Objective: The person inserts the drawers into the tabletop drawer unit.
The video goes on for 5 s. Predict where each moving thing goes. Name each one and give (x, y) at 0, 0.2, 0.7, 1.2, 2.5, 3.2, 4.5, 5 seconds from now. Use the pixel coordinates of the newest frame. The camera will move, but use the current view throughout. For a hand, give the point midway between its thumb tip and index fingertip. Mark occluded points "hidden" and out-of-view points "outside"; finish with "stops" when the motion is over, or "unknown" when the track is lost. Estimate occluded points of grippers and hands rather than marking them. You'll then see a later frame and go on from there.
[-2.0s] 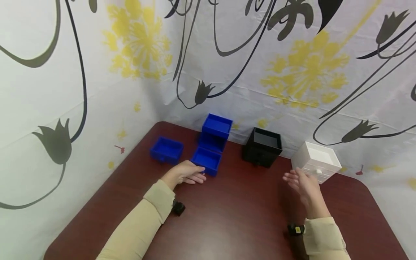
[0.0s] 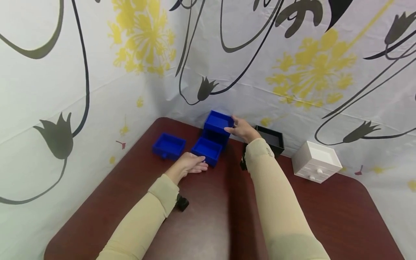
blue drawer with knob: (207, 151) (207, 150) (209, 147) (211, 148) (212, 146) stops
left hand: (208, 159) (210, 158) (212, 155) (214, 156) (215, 154) (215, 154) stops

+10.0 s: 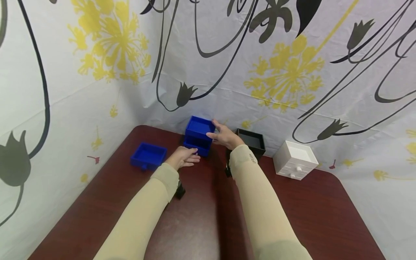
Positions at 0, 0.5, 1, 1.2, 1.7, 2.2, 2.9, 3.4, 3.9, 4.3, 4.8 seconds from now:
blue drawer with knob: (148, 156) (148, 156) (148, 156) (148, 156) (148, 156) (148, 156) (148, 156) (146, 158) (151, 155) (169, 153) (188, 151)
left hand: (201, 151) (201, 151) (201, 150) (200, 151) (184, 158) (134, 160) (142, 169) (145, 167) (152, 162) (170, 160) (188, 158)

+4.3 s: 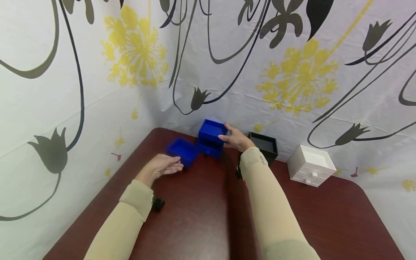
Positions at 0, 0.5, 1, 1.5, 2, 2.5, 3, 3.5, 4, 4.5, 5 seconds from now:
blue drawer with knob: (183, 153) (200, 152) (205, 150) (207, 151) (208, 149) (208, 148) stops
left hand: (183, 160) (200, 159) (208, 158) (212, 160) (212, 158) (211, 155) (211, 154) (211, 153) (212, 153) stops

